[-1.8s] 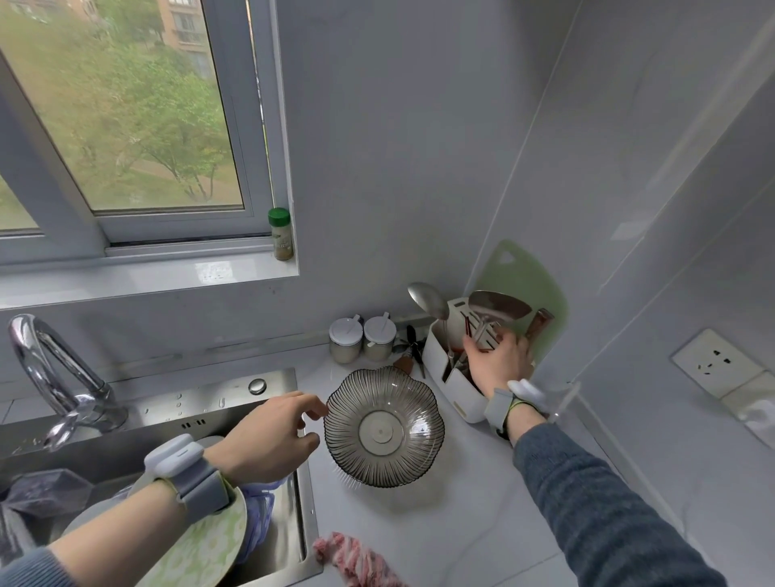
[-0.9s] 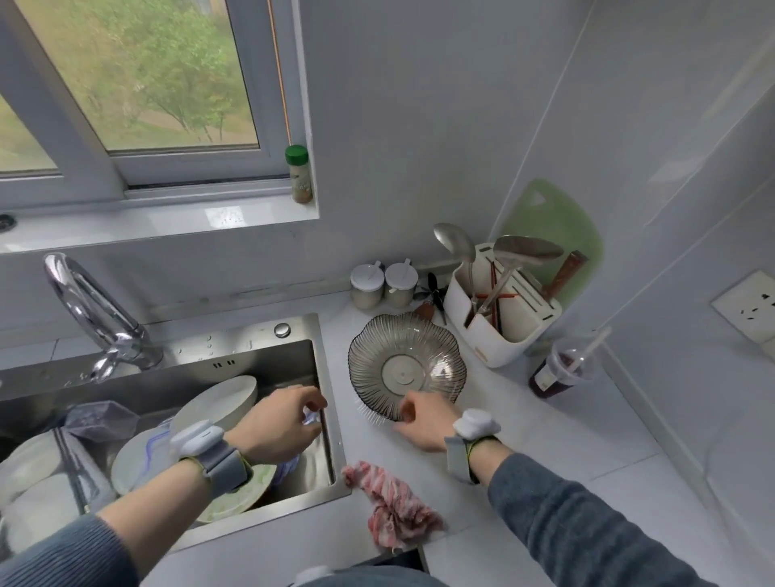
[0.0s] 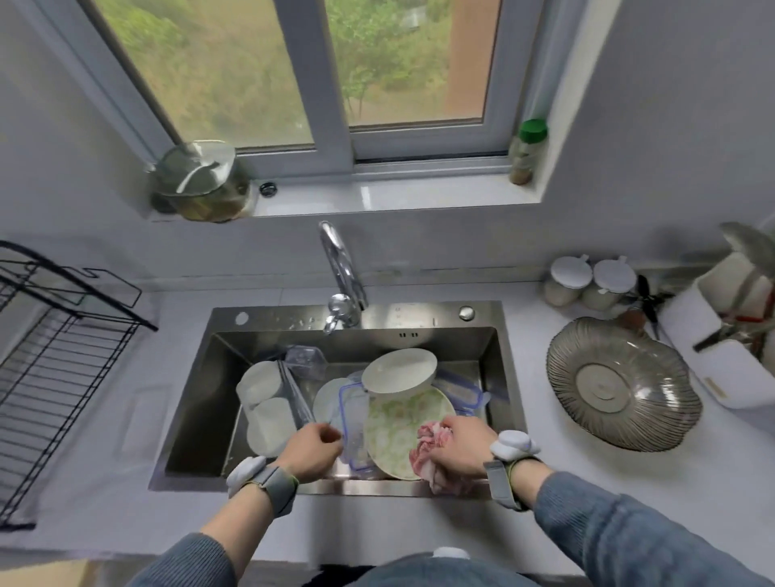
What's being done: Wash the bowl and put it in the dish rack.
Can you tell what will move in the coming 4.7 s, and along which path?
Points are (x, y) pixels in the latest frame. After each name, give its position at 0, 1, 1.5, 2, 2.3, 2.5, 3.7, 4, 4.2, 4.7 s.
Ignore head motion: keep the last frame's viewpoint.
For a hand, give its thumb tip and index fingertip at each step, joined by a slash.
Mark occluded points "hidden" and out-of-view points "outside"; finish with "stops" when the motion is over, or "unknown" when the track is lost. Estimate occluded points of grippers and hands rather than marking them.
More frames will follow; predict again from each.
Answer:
white shallow bowl: (398, 373) (398, 373) (402, 372) (408, 372) (386, 383) (366, 389) (330, 387) (341, 394) (353, 399) (349, 394)
pink dishcloth: (431, 455) (329, 438) (371, 376) (377, 374) (357, 409) (332, 445) (110, 514) (148, 493) (151, 469) (145, 439)
left hand: (337, 449)/(339, 447) (364, 419)/(348, 403) (393, 382)/(391, 406) (385, 394)/(389, 396) (352, 395)/(355, 402) (327, 386)/(328, 405) (315, 379)/(294, 373) (315, 382)/(302, 383) (312, 394)/(312, 404) (300, 379)/(302, 395)
right hand: (429, 450)/(438, 439) (397, 481)/(411, 464) (436, 443)/(450, 440) (440, 444)/(453, 442) (438, 447)/(450, 448) (431, 449)/(444, 448) (367, 410)/(363, 426) (358, 404)/(367, 407) (365, 388)/(372, 374) (371, 395)/(360, 364)

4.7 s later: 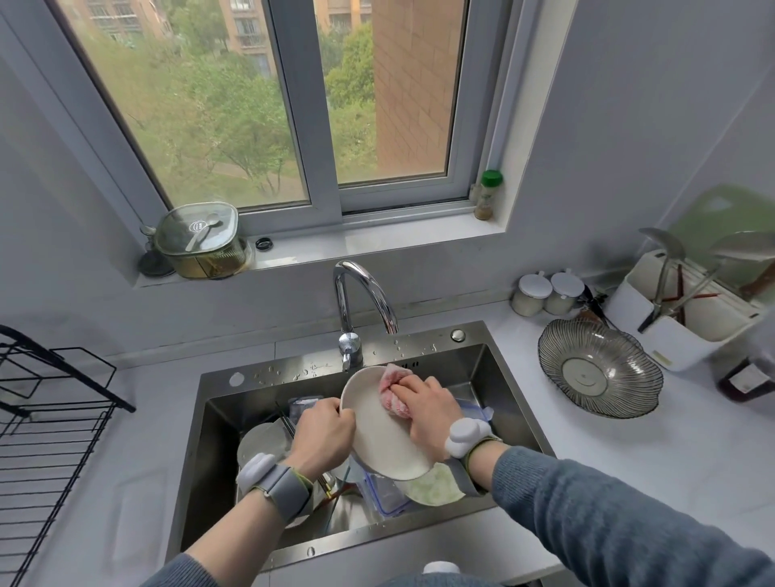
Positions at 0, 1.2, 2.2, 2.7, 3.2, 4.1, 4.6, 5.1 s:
white shallow bowl: (383, 424) (385, 397) (362, 402) (390, 407) (403, 396) (394, 415) (389, 403) (399, 420)
pink dishcloth: (394, 389) (370, 430) (419, 384) (448, 380) (430, 400) (430, 375) (430, 406) (412, 352)
left hand: (345, 410)/(350, 427) (336, 401)/(340, 418) (316, 399)/(325, 413) (356, 435)/(345, 420) (400, 429)/(387, 419) (392, 392)/(387, 391) (375, 384)/(375, 382) (397, 396)/(390, 391)
right hand: (411, 414)/(391, 389) (373, 446)/(371, 427) (414, 385)/(427, 389) (424, 388)/(429, 387) (420, 361)/(426, 375) (418, 376)/(425, 383) (424, 420)/(432, 421) (411, 368)/(413, 367)

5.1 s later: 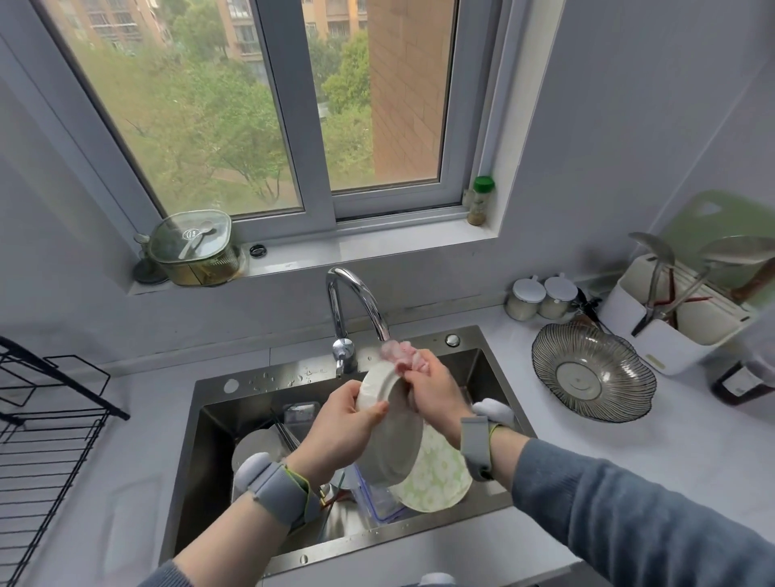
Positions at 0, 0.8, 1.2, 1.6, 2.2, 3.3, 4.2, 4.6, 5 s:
white shallow bowl: (390, 426) (398, 408) (397, 427) (385, 435) (383, 411) (368, 419) (369, 439) (365, 410) (380, 425)
pink dishcloth: (403, 358) (443, 408) (441, 373) (427, 379) (360, 429) (368, 383) (359, 389) (364, 445) (406, 399)
left hand: (388, 402)/(382, 398) (401, 453)/(388, 428) (368, 413)/(359, 400) (337, 433)/(352, 438) (341, 424)/(354, 428) (328, 421)/(345, 416) (332, 430)/(350, 429) (323, 422)/(338, 423) (342, 426)/(360, 415)
right hand: (402, 374)/(404, 373) (421, 368)/(425, 386) (435, 404)/(431, 387) (424, 391)/(421, 389) (365, 451)/(356, 447) (395, 402)/(377, 385) (368, 402)/(364, 386) (378, 460)/(360, 447) (418, 407)/(408, 400)

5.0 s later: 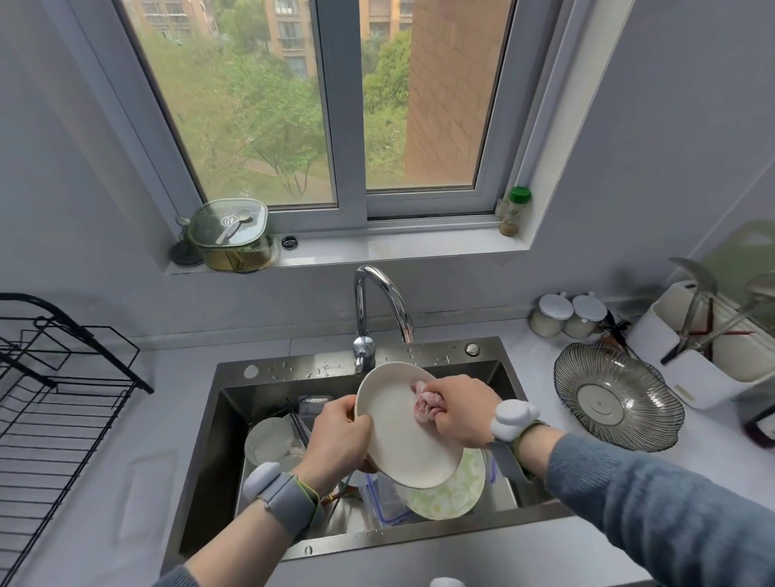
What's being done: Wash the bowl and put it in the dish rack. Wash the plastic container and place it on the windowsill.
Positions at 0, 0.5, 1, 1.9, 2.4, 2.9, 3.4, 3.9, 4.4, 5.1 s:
white shallow bowl: (406, 426) (361, 431) (299, 438) (112, 420) (83, 421) (56, 422) stops
pink dishcloth: (426, 403) (382, 454) (378, 448) (293, 393) (310, 394) (341, 409) (420, 455) (487, 472) (493, 471) (474, 429)
clear plastic container: (390, 499) (390, 499) (390, 499) (390, 499) (390, 499) (390, 499) (390, 499) (390, 499) (381, 480) (405, 432)
left hand: (361, 423)/(379, 415) (316, 429)/(334, 423) (247, 438)/(263, 439) (82, 471)/(85, 466) unknown
right hand: (438, 413)/(427, 404) (389, 461)/(387, 456) (340, 424)/(352, 437) (272, 394)/(285, 399) (291, 407)/(304, 406) (324, 424)/(336, 421) (436, 481)/(423, 469) (492, 496)/(482, 479) (503, 493)/(485, 481) (462, 429)/(465, 427)

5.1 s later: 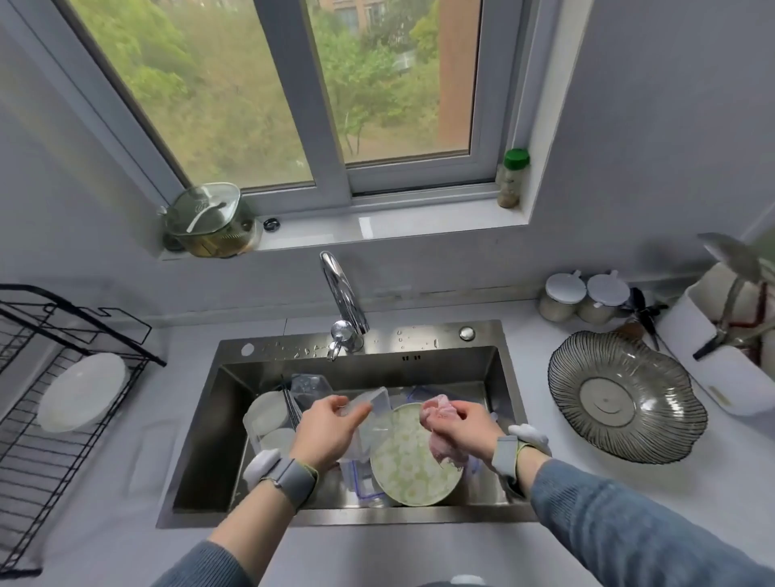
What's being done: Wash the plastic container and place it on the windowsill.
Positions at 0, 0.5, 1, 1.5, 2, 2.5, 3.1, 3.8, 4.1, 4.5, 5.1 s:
pink dishcloth: (440, 424) (393, 421) (345, 420) (309, 403) (279, 392) (265, 416) (285, 390) (285, 399) (287, 418) (289, 400) (270, 358)
clear plastic container: (368, 421) (301, 419) (240, 427) (217, 424) (195, 408) (182, 418) (162, 414) (153, 424) (144, 425) (147, 413) (179, 421)
left hand: (371, 401)/(345, 399) (345, 416)/(315, 380) (311, 399)/(294, 391) (290, 387)/(286, 382) (263, 363)/(281, 367) (259, 372)/(277, 374) (244, 366)/(263, 364) (237, 380)/(258, 369) (260, 450)/(271, 373) (268, 422)/(256, 367) (255, 373)/(276, 391)
right hand: (425, 424)/(431, 421) (383, 403)/(386, 413) (335, 405)/(338, 406) (297, 390)/(299, 412) (279, 392)/(267, 379) (271, 401)/(266, 429) (287, 389)/(286, 379) (286, 401)/(280, 404) (271, 408)/(271, 403) (282, 395)/(278, 385) (295, 379)/(264, 345)

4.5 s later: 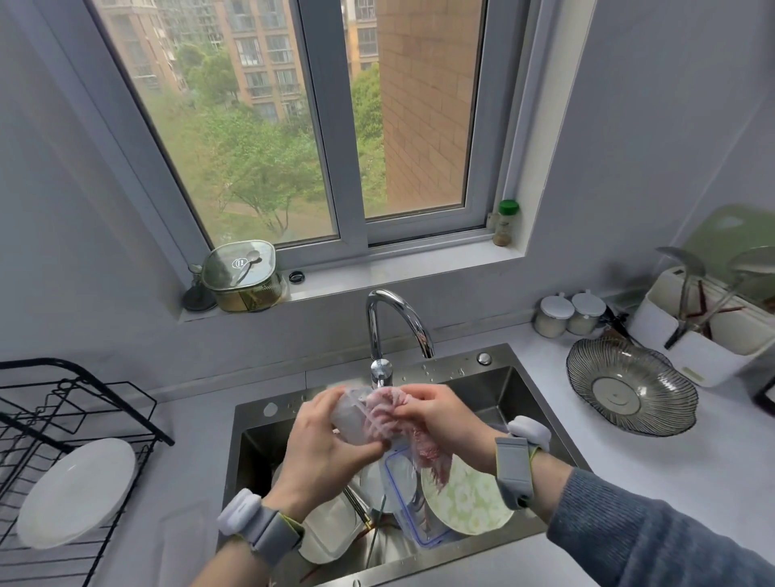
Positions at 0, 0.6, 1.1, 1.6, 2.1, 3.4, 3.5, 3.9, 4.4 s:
pink dishcloth: (400, 420) (384, 378) (382, 370) (410, 375) (422, 388) (401, 419) (403, 423) (418, 428) (387, 358)
clear plastic container: (357, 415) (378, 422) (380, 419) (374, 408) (383, 405) (379, 414) (380, 415) (369, 410) (367, 418)
left hand: (393, 441)/(359, 394) (372, 395)/(376, 418) (372, 392)/(408, 416) (355, 393)/(403, 409) (369, 403)/(395, 418) (400, 444)/(381, 376) (394, 445)/(381, 374) (366, 443)/(374, 374) (350, 463)/(371, 388)
right hand: (396, 414)/(381, 409) (408, 396)/(381, 364) (414, 402)/(393, 364) (425, 405)/(408, 379) (421, 387)/(420, 381) (400, 427)/(389, 425) (395, 428)/(385, 433) (403, 404)/(386, 405) (398, 363)/(385, 361)

